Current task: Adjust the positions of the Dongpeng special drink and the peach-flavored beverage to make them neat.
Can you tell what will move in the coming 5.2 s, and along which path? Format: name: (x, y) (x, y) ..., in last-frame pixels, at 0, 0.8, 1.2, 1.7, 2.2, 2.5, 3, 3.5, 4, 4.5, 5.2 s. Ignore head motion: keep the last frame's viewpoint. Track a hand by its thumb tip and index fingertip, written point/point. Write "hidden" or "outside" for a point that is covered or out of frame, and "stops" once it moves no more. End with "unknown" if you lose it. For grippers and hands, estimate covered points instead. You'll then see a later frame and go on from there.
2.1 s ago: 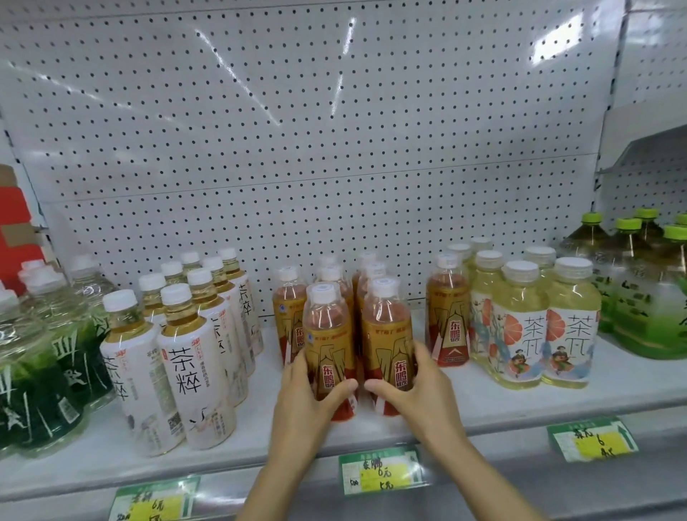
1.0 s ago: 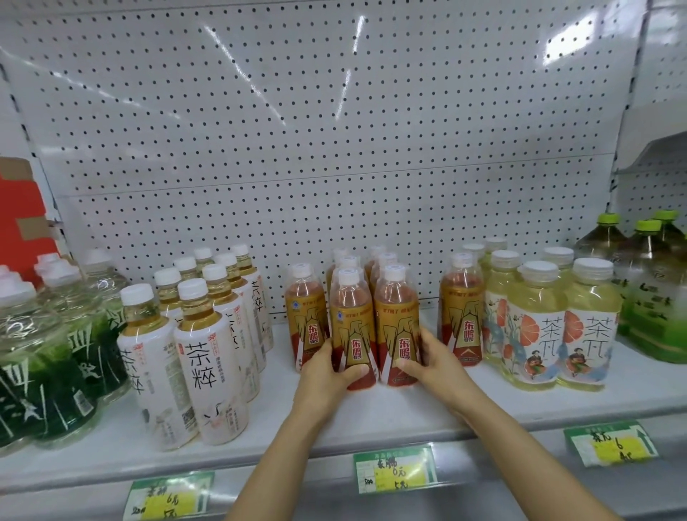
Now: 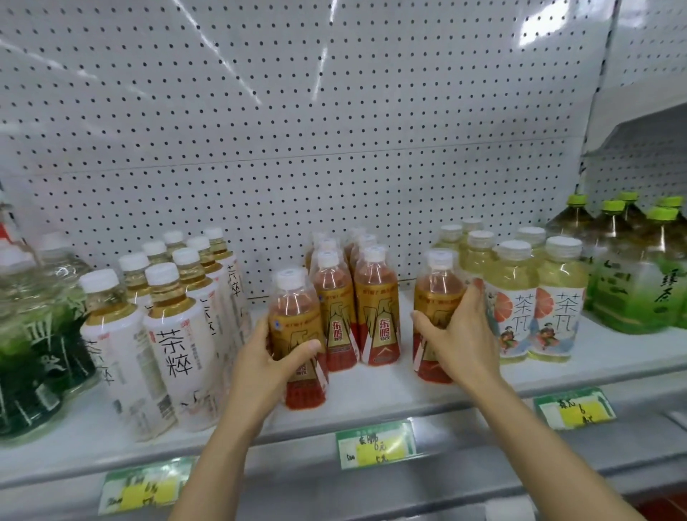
Dongpeng bottle with gold and red label: (297, 339) (337, 337) stops
Dongpeng bottle with gold and red label: (438, 317) (388, 331) (386, 331) (380, 326) stops
yellow Cha Pi fruit tea bottle: (558, 300) (558, 300) (558, 300) (558, 300) (557, 299) (559, 307) (576, 308) stops
yellow Cha Pi fruit tea bottle: (478, 263) (478, 263) (478, 263) (478, 263) (478, 263) (478, 263) (478, 263) (492, 252) (468, 261) (468, 261) (473, 255)
yellow Cha Pi fruit tea bottle: (532, 246) (532, 246) (532, 246) (532, 246) (532, 246) (532, 246) (532, 246) (530, 253) (506, 265) (506, 265) (530, 251)
yellow Cha Pi fruit tea bottle: (450, 243) (450, 243) (450, 243) (450, 243) (450, 243) (450, 243) (450, 243) (450, 243) (450, 255) (466, 240) (473, 237)
yellow Cha Pi fruit tea bottle: (472, 229) (472, 229) (472, 229) (472, 229) (472, 229) (472, 229) (472, 229) (472, 229) (474, 240) (498, 242) (502, 244)
left hand: (321, 342)/(290, 301) (342, 375)/(331, 330) (349, 367)/(329, 326) (477, 371)/(454, 322) (517, 313)/(481, 289) (511, 316)/(488, 293) (495, 233)/(474, 219) (509, 242)/(498, 230) (459, 234)/(439, 225) (469, 233)/(463, 225) (462, 254)/(474, 263)
right hand: (414, 308)/(460, 285) (388, 377)/(390, 329) (391, 371)/(392, 330) (539, 366)/(560, 332) (549, 322)/(557, 284) (559, 330)/(549, 289) (549, 247)/(536, 227) (534, 260)/(514, 247) (484, 237)/(472, 223) (502, 244)/(493, 229) (574, 252)/(536, 246)

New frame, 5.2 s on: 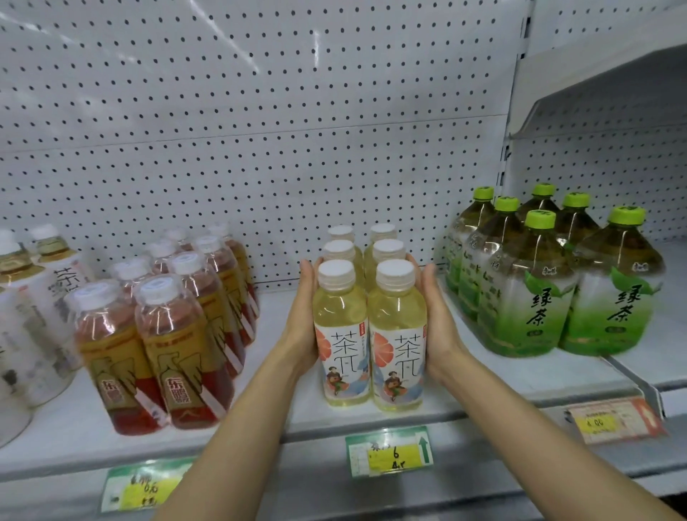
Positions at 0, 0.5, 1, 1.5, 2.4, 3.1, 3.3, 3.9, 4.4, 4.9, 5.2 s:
large green tea bottle: (529, 287) (529, 287) (529, 287) (529, 287) (525, 289) (537, 305) stops
large green tea bottle: (612, 284) (612, 284) (612, 284) (612, 284) (605, 286) (620, 298) stops
large green tea bottle: (493, 252) (493, 252) (493, 252) (493, 252) (493, 252) (493, 252) (493, 252) (492, 237) (468, 243) stops
large green tea bottle: (574, 223) (574, 223) (574, 223) (574, 223) (574, 223) (574, 223) (574, 223) (553, 236) (542, 241) (549, 241) (550, 240)
large green tea bottle: (472, 231) (472, 231) (472, 231) (472, 231) (472, 231) (472, 231) (472, 231) (472, 231) (483, 217) (472, 216) (463, 220)
left hand: (308, 262)/(344, 269) (303, 261)/(330, 269) (355, 341)/(325, 283) (347, 367)/(323, 309) (565, 299)/(505, 243) (531, 231)/(498, 208) (512, 206)/(492, 198) (505, 215)/(508, 225) (484, 198)/(471, 209) (469, 209)/(474, 218) (479, 208)/(479, 224)
right hand: (426, 265)/(390, 256) (417, 260)/(387, 255) (375, 352)/(402, 283) (392, 375)/(405, 336) (602, 297)/(639, 232) (680, 244)/(653, 218) (597, 230)/(588, 206) (583, 249)/(566, 221) (578, 203)/(552, 204) (562, 208)/(546, 218) (570, 215)/(543, 218)

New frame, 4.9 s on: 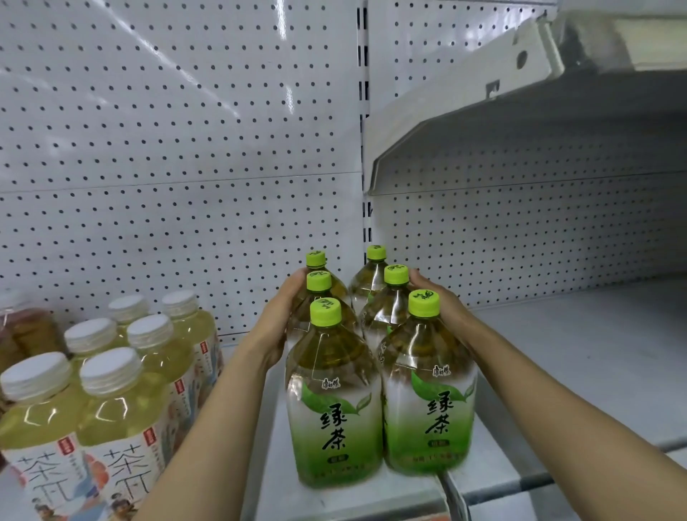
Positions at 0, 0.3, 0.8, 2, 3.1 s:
yellow Cha Pi fruit tea bottle: (48, 443) (48, 443) (48, 443) (48, 443) (78, 440)
large green tea bottle: (333, 395) (333, 395) (333, 392) (337, 404) (299, 420)
large green tea bottle: (427, 385) (427, 385) (428, 382) (428, 403) (384, 432)
large green tea bottle: (321, 277) (306, 283) (303, 292) stops
left hand: (306, 272)/(322, 280) (309, 272)/(324, 287) (274, 344)/(308, 324) (354, 470)/(318, 362) (95, 490)/(52, 419)
right hand: (407, 269)/(391, 280) (415, 278)/(398, 278) (470, 324)/(425, 318) (414, 427)/(453, 354) (129, 491)/(176, 395)

